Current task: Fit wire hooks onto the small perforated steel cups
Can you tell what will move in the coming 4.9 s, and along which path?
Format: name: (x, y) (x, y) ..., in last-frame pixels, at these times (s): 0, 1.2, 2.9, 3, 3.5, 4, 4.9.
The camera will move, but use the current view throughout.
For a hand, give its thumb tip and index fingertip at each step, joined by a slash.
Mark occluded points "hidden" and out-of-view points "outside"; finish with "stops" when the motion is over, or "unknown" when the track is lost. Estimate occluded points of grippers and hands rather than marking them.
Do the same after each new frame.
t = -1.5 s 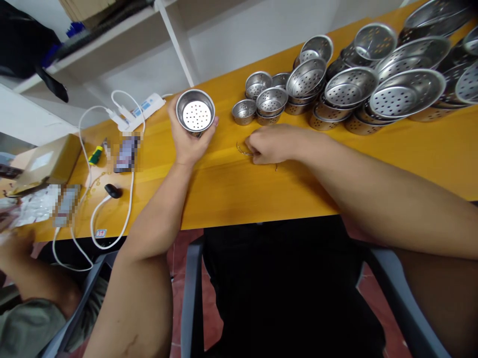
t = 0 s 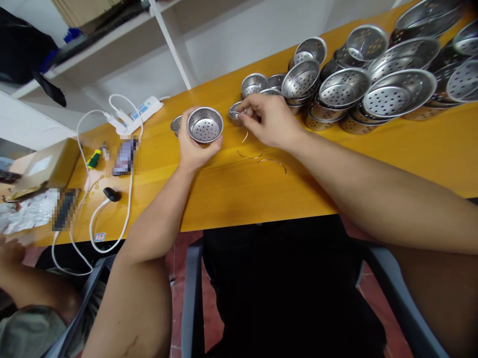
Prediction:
small perforated steel cup: hidden (225, 135) (225, 137) (225, 137) (223, 135) (218, 131) (264, 92)
thin curved wire hook: (246, 130) (243, 137) (230, 138) (231, 139) (227, 136) hidden hidden
right hand: (229, 123)/(231, 113) (228, 121)/(227, 121) (221, 140)/(236, 130) (220, 140)/(235, 132) (217, 141)/(228, 127) (223, 144)/(222, 133) (247, 95)/(259, 107)

